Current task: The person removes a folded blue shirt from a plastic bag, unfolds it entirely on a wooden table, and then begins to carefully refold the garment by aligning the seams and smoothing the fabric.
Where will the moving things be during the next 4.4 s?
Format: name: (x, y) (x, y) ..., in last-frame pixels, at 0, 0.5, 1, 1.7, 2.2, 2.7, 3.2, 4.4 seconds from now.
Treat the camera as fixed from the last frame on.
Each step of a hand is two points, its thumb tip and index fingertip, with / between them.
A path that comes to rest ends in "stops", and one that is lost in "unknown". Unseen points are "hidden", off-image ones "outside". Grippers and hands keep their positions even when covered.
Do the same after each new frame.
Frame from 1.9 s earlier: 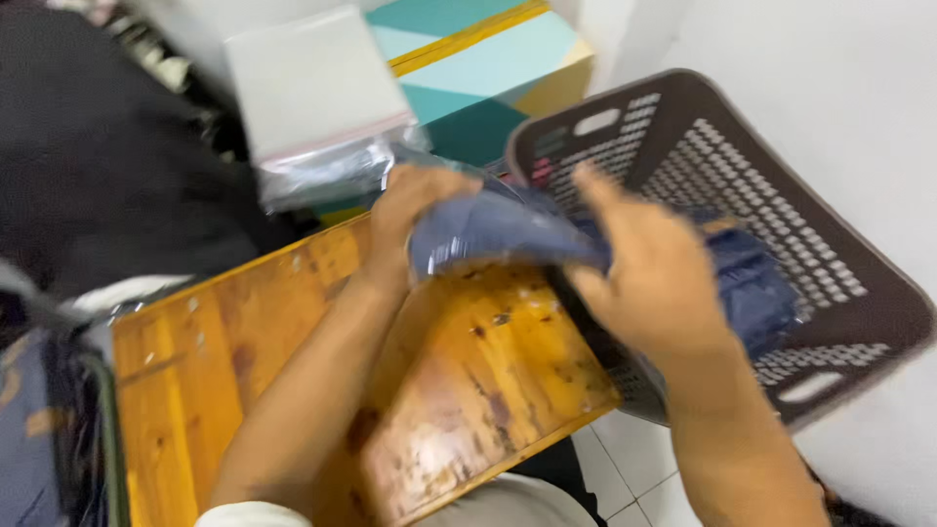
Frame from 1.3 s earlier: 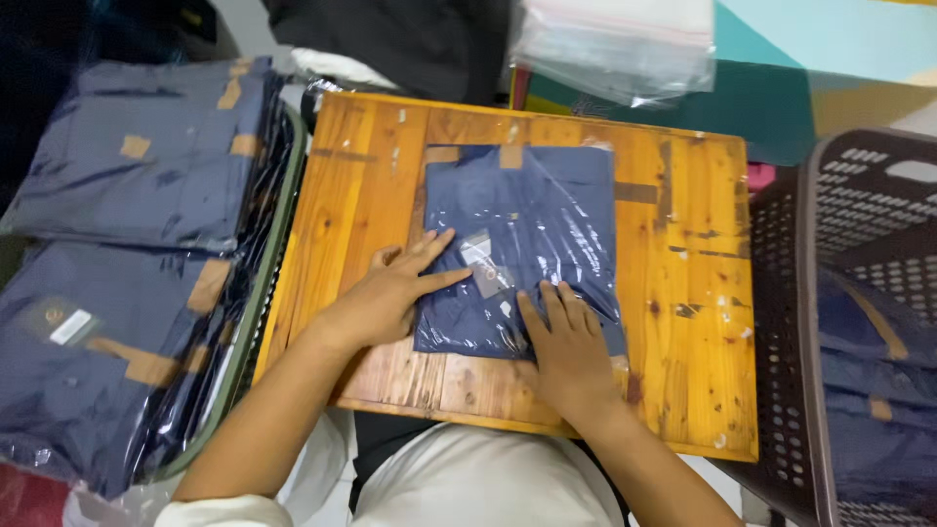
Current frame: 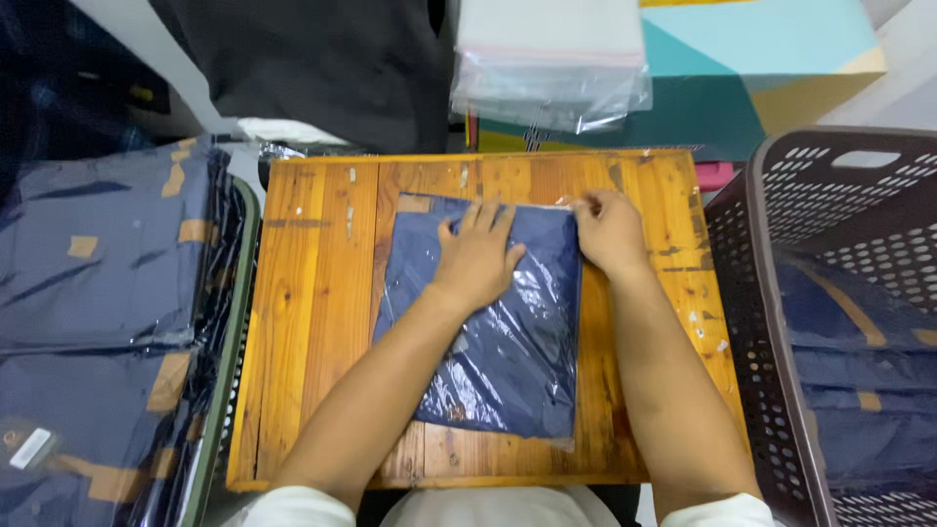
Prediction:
navy blue shirt: (483, 315) (484, 362) (478, 380) (471, 401) (484, 400) (485, 401) (487, 360) (481, 348)
clear plastic bag: (483, 318) (485, 364) (477, 384) (461, 404) (475, 403) (473, 405) (479, 356) (477, 345)
left hand: (522, 248)/(513, 211) (524, 306)/(519, 290) (522, 350)/(528, 345) (527, 404)/(517, 392) (468, 364)/(469, 301) (470, 339)/(450, 317) (469, 353)/(441, 276) (336, 345)/(324, 362)
right hand: (574, 202)/(585, 193) (546, 251)/(544, 255) (538, 286)/(546, 292) (506, 331)/(513, 346) (505, 337)/(508, 332) (520, 345)/(526, 362) (538, 252)/(537, 252) (563, 310)/(570, 309)

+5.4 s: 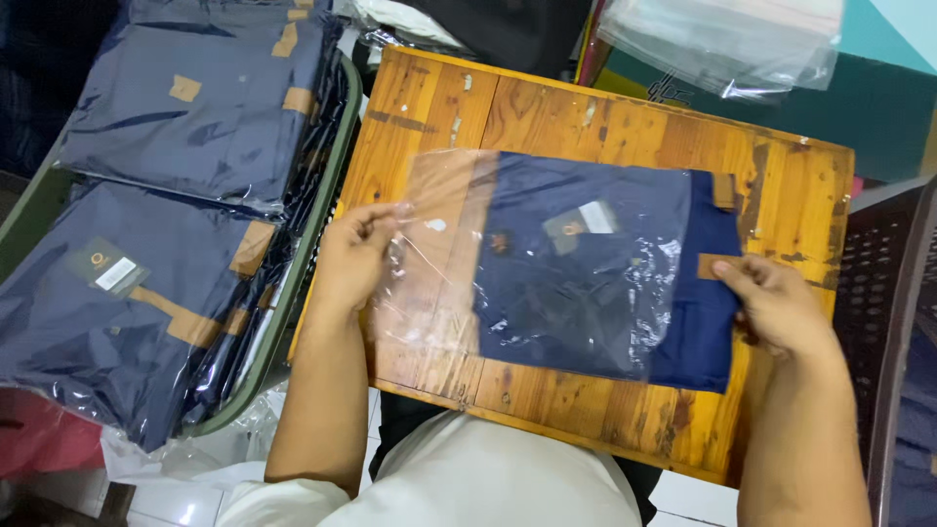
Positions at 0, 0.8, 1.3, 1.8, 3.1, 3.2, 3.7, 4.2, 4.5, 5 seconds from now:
navy blue shirt: (603, 271) (633, 246) (633, 246) (633, 246) (633, 246) (633, 246) (633, 246) (629, 270) (612, 267) (615, 273)
clear plastic bag: (527, 263) (444, 273) (291, 431) (246, 453) (233, 395) (217, 397) hidden hidden hidden hidden
left hand: (394, 223)/(405, 209) (432, 296)/(375, 241) outside/(240, 429) (249, 457)/(227, 453) (282, 391)/(262, 392) (271, 391)/(238, 387) (275, 488)/(230, 512) (536, 302)/(518, 262) (536, 266)/(525, 256) (559, 302)/(542, 242)
right hand: (718, 262)/(710, 270) (420, 346)/(435, 243) (347, 429)/(338, 397) (268, 485)/(233, 454) (265, 452)/(253, 425) (263, 450)/(249, 424) (439, 344)/(434, 315) (709, 319)/(776, 288) (681, 327)/(727, 300) (685, 311)/(748, 283)

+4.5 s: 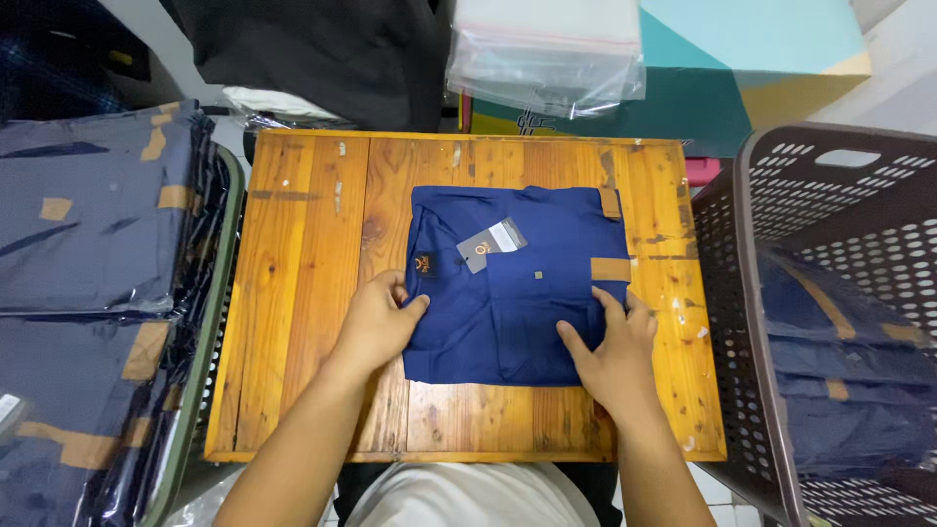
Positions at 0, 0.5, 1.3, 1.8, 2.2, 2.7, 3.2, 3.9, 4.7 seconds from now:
navy blue shirt: (517, 285) (518, 290) (521, 288) (518, 292) (524, 296) (530, 290) (479, 285) (469, 292) (460, 293)
left hand: (426, 303)/(416, 296) (443, 331)/(420, 280) (544, 385)/(553, 307) (499, 366)/(525, 353) (436, 296)/(401, 270) (447, 289)/(442, 267) (397, 284)/(392, 252) (263, 294)/(256, 270) (410, 306)/(379, 249)
right hand: (562, 326)/(596, 292) (561, 311)/(605, 273) (525, 316)/(542, 262) (524, 289)/(526, 272) (453, 306)/(491, 268) (466, 302)/(493, 278) (525, 259)/(528, 255) (649, 292)/(656, 277) (672, 286)/(693, 278)

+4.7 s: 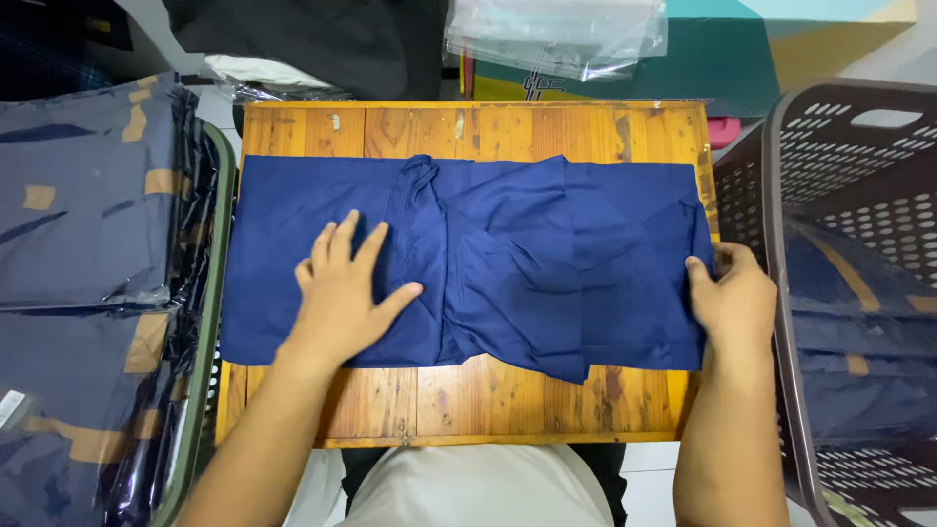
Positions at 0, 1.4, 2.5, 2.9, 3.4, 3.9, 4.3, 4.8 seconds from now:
navy blue shirt: (468, 266) (491, 264) (460, 265) (469, 263) (476, 270) (491, 261) (486, 271) (485, 271)
left hand: (418, 287)/(383, 227) (446, 221)/(408, 171) (307, 242)/(267, 184) (426, 244)/(374, 209) (513, 228)/(496, 166) (500, 312)/(510, 303) (535, 394)/(541, 389) (460, 278)/(410, 219)
right hand: (694, 259)/(716, 249) (625, 255)/(647, 224) (536, 296)/(594, 237) (559, 290)/(621, 238) (627, 249)/(646, 225) (643, 311)/(635, 299) (655, 351)/(634, 343) (528, 377)/(546, 303)

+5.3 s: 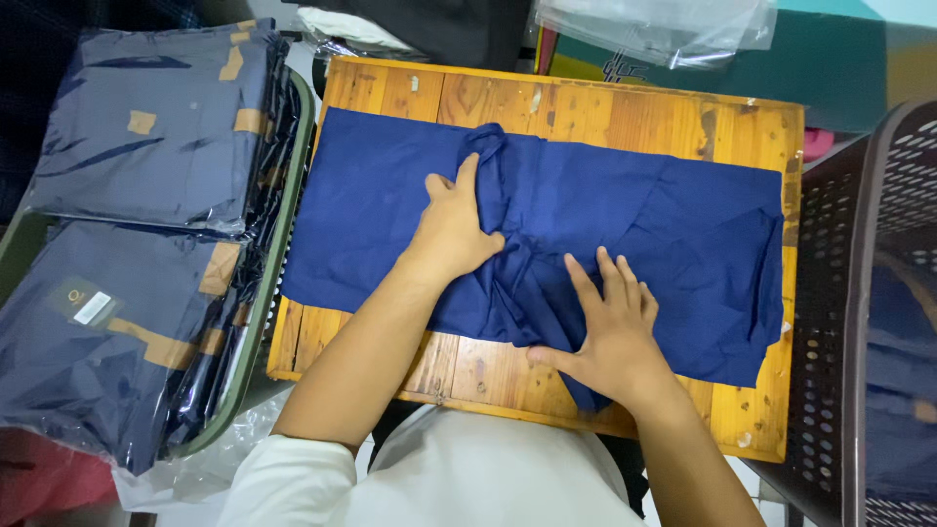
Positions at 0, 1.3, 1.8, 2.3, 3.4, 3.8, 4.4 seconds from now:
navy blue shirt: (530, 246) (483, 231) (444, 245) (416, 240) (438, 227) (429, 238) (422, 271)
left hand: (497, 239)/(473, 156) (175, 200)/(208, 157) (182, 205)/(182, 174) (140, 215)/(59, 150) (276, 185)/(293, 155) (251, 233)/(233, 215) (203, 387)/(233, 348)
right hand: (529, 358)/(571, 262) (704, 304)/(692, 259) (420, 219)/(430, 156) (434, 173)/(447, 139) (508, 243)/(528, 196) (565, 290)/(592, 237) (597, 420)/(579, 345)

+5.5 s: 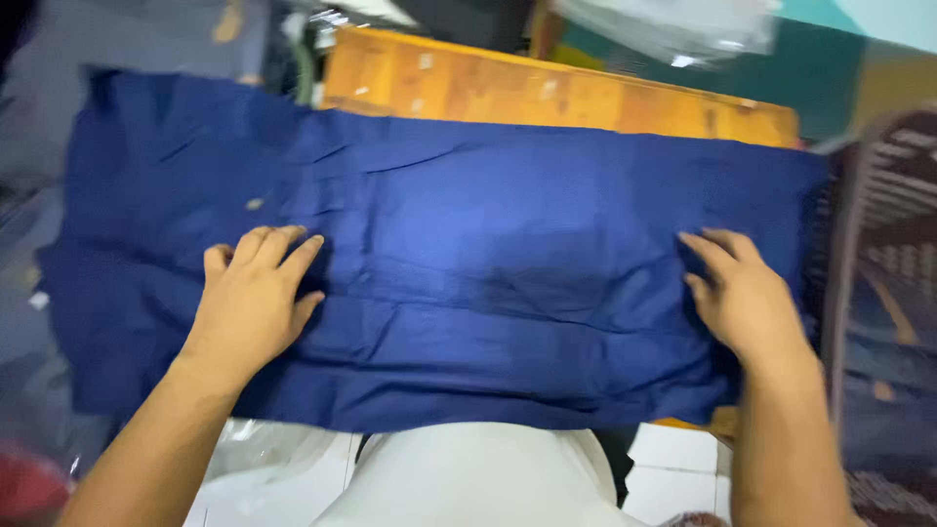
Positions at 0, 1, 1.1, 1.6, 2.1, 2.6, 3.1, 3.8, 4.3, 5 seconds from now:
navy blue shirt: (439, 271) (480, 269) (479, 269) (483, 276) (489, 271) (472, 270) (498, 273) (514, 273) (504, 270) (496, 270)
left hand: (317, 301)/(318, 240) (292, 240)/(311, 219) (276, 241)/(296, 217) (296, 174)/(301, 144) (328, 172)/(321, 149) (457, 259)/(421, 225) (627, 183)/(631, 174) (682, 211)/(692, 190) (683, 196)/(670, 172) (615, 153)/(612, 158)
right hand: (693, 279)/(684, 237) (753, 243)/(743, 228) (758, 249)/(748, 238) (727, 217)/(726, 206) (754, 191)/(754, 180) (712, 207)/(724, 188) (708, 195)/(728, 177) (630, 216)/(637, 195) (618, 227)/(629, 189) (624, 275)/(651, 211)

